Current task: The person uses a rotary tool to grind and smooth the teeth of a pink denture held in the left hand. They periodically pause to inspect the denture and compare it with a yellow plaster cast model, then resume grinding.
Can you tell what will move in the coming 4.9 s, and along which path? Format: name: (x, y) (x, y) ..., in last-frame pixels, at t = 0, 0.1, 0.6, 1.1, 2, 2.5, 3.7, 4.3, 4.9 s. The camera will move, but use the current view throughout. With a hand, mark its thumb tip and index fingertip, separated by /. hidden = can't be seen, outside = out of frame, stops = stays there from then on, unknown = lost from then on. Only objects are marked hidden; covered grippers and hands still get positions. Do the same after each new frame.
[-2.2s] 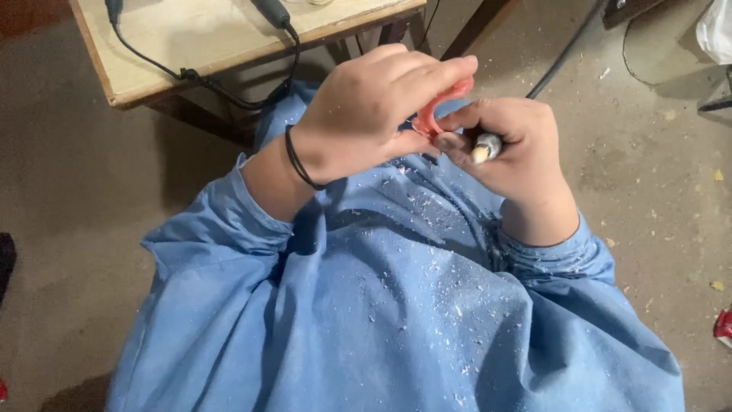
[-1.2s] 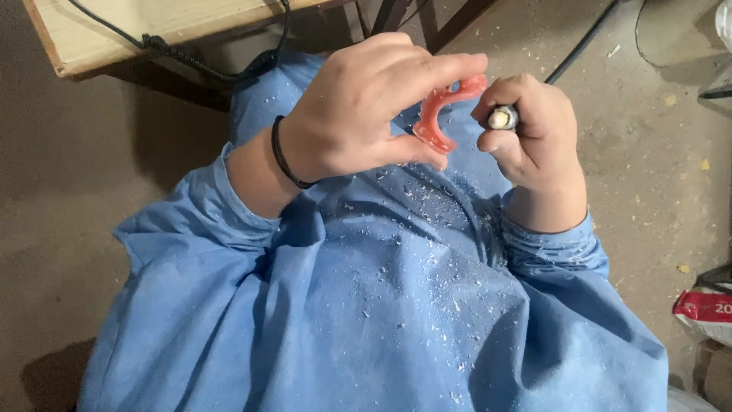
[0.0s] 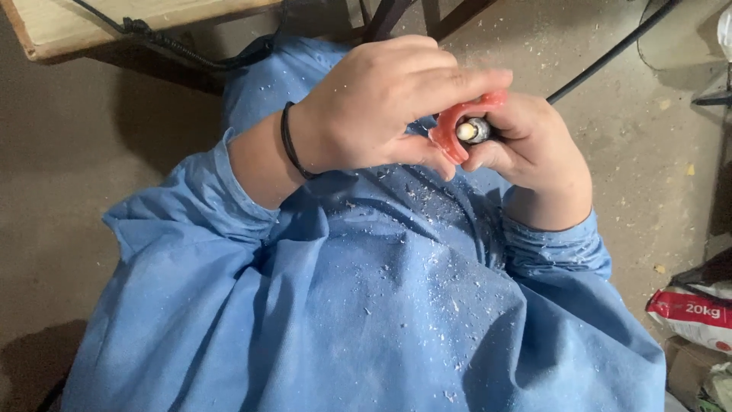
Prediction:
left hand: (468, 177)/(503, 83) (466, 178)/(500, 84) (456, 178)/(501, 85) (449, 175)/(500, 81) (450, 176)/(498, 87) (450, 173)/(492, 79) (457, 176)/(503, 78) stops
right hand: (477, 167)/(448, 132) (475, 167)/(450, 132) (467, 165)/(447, 131) (465, 166)/(452, 128) (459, 161)/(455, 134) (460, 163)/(451, 119) (460, 167)/(456, 131) (446, 160)/(441, 127) (448, 159)/(442, 129)

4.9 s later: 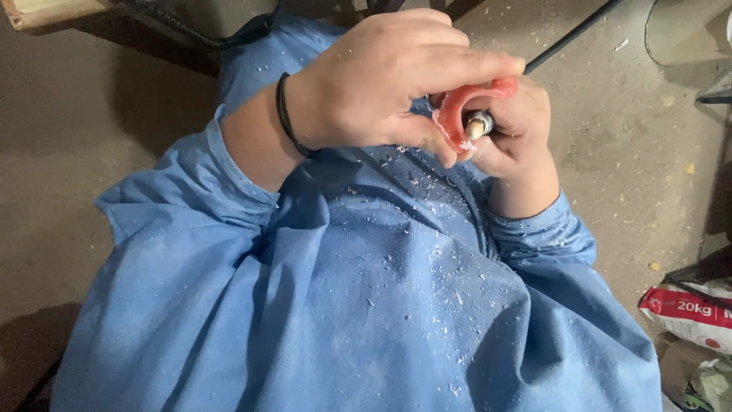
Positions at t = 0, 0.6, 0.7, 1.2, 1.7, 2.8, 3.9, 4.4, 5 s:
pink partial denture: (455, 105) (466, 96) (477, 82) (465, 80) (457, 94) (448, 92) (448, 87) (448, 95) (443, 87)
corded rotary tool: (482, 121) (535, 125) (531, 123) (524, 127) (498, 107) (490, 113) (484, 103) (477, 96) (478, 100)
left hand: (470, 167)/(513, 79) (464, 120)/(491, 107) (478, 71)/(431, 128) (495, 75)/(503, 23) (488, 127)/(521, 42) (466, 113)/(506, 48) (453, 119)/(501, 50) (453, 134)/(502, 66) (445, 124)/(489, 59)
right hand: (461, 150)/(454, 119) (471, 109)/(487, 84) (466, 108)/(482, 86) (472, 105)/(484, 101) (457, 142)/(480, 113) (460, 131)/(467, 118) (455, 118)/(457, 104) (445, 130)/(447, 101) (454, 125)/(458, 113)

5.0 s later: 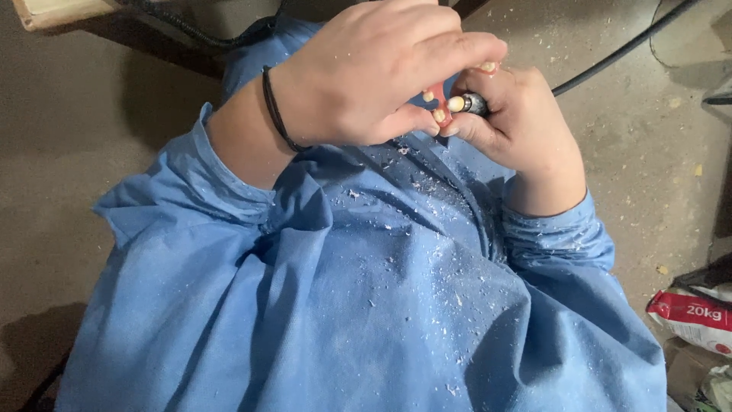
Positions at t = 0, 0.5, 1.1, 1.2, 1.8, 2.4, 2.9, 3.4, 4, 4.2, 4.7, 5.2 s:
pink partial denture: (438, 90) (440, 92) (450, 76) (449, 76) (446, 74) (455, 94) (455, 85) (451, 102) (450, 98) (450, 93) (447, 90) (441, 89)
left hand: (440, 126)/(482, 63) (440, 126)/(483, 67) (465, 105)/(505, 24) (468, 107)/(503, 25) (464, 100)/(506, 19) (476, 99)/(519, 53) (476, 86)/(514, 26) (482, 137)/(521, 71) (456, 131)/(512, 64) (455, 129)/(512, 56) (444, 123)/(500, 56) (445, 130)/(483, 63)
right hand: (449, 128)/(455, 115) (446, 127)/(453, 83) (441, 127)/(476, 101) (443, 125)/(474, 102) (446, 128)/(473, 102) (446, 133)/(452, 102) (449, 124)/(456, 102) (445, 139)/(445, 115) (449, 131)/(445, 109) (454, 128)/(441, 99) (454, 127)/(458, 109) (449, 127)/(448, 100)

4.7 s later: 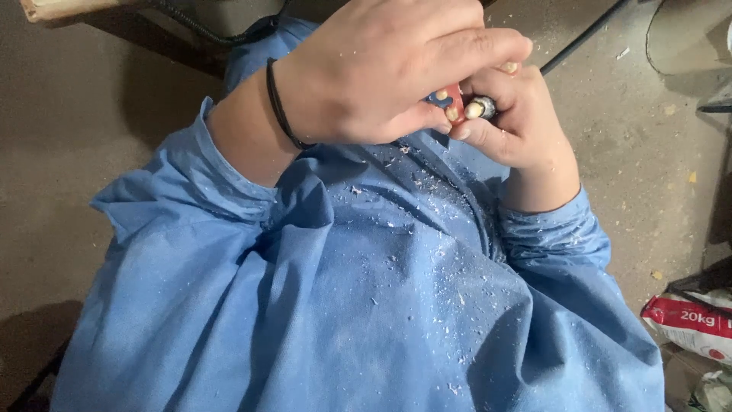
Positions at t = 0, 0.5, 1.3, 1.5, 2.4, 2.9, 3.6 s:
pink partial denture: (453, 90) (447, 89) (439, 68) (437, 65) (440, 71) (442, 74) (459, 96)
corded rotary tool: (485, 108) (479, 102) (487, 102) (486, 103) (483, 91) (485, 97) (493, 110)
left hand: (448, 124)/(507, 57) (450, 131)/(490, 64) (457, 107)/(482, 18) (453, 95)/(472, 18) unknown
right hand: (458, 127)/(461, 110) (453, 128)/(451, 101) (451, 122)/(479, 101) (449, 120)/(480, 98) (445, 115)/(482, 94) (442, 118)/(479, 98) (457, 140)/(465, 111)

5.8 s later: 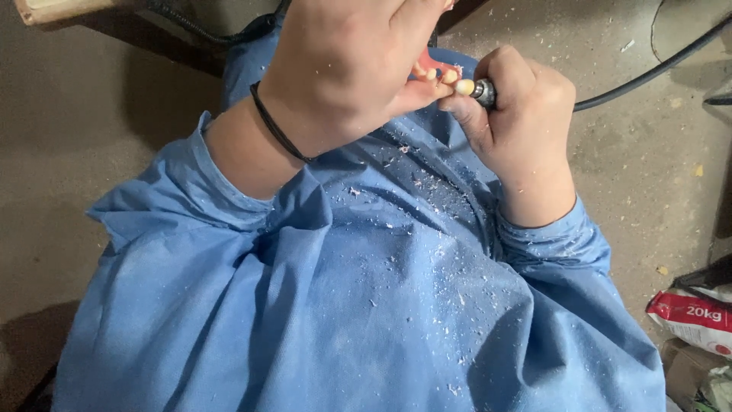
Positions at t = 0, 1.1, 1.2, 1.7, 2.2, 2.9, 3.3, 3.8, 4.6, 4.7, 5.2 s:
pink partial denture: (427, 58) (432, 51) (432, 51) (440, 58) (441, 75) (436, 83) (434, 80) (434, 78) (430, 72) (432, 75) (436, 90)
corded rotary tool: (484, 92) (502, 83) (502, 85) (503, 85) (499, 91) (484, 97) (486, 97) (486, 97) (485, 103) (491, 102) (482, 100)
left hand: (454, 79)/(439, 1) (482, 75)/outside (483, 77)/outside (481, 79)/(481, 3) (475, 94)/(486, 1) (447, 101)/(476, 16) (447, 100)/(477, 15) (448, 97)/(475, 16) (461, 91)/outside (462, 95)/(478, 7) (461, 111)/(486, 31)
right hand: (446, 105)/(487, 86) (463, 101)/(492, 78) (466, 102)/(492, 80) (465, 109)/(486, 88) (456, 125)/(490, 90) (446, 126)/(482, 97) (446, 128)/(483, 96) (447, 126)/(483, 95) (441, 119)/(490, 97) (443, 125)/(491, 94) (446, 127)/(482, 98)

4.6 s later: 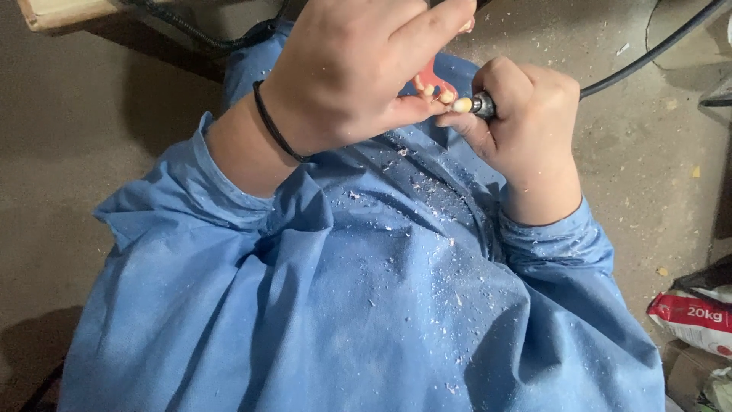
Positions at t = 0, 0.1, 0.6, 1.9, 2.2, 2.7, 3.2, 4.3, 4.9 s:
pink partial denture: (428, 76) (430, 78) (434, 94) (442, 103) (439, 101) (436, 99) (435, 101) (436, 100) (437, 87)
corded rotary tool: (483, 105) (489, 105) (480, 103) (474, 113) (470, 115) (472, 119) (464, 114) (468, 115) (508, 129)
left hand: (458, 94)/(469, 4) (460, 98)/(473, 13) (458, 114)/(482, 36) (460, 145)/(481, 88) (456, 143)/(476, 92) (452, 141)/(458, 95) (446, 143)/(454, 102) (451, 132)/(489, 89) (456, 123)/(481, 59)
right hand: (439, 122)/(487, 99) (442, 128)/(488, 97) (445, 130)/(480, 101) (455, 148)/(446, 110) (448, 146)/(436, 118) (453, 146)/(443, 118) (442, 144)/(430, 118) (442, 141)/(435, 117) (459, 162)/(462, 114)

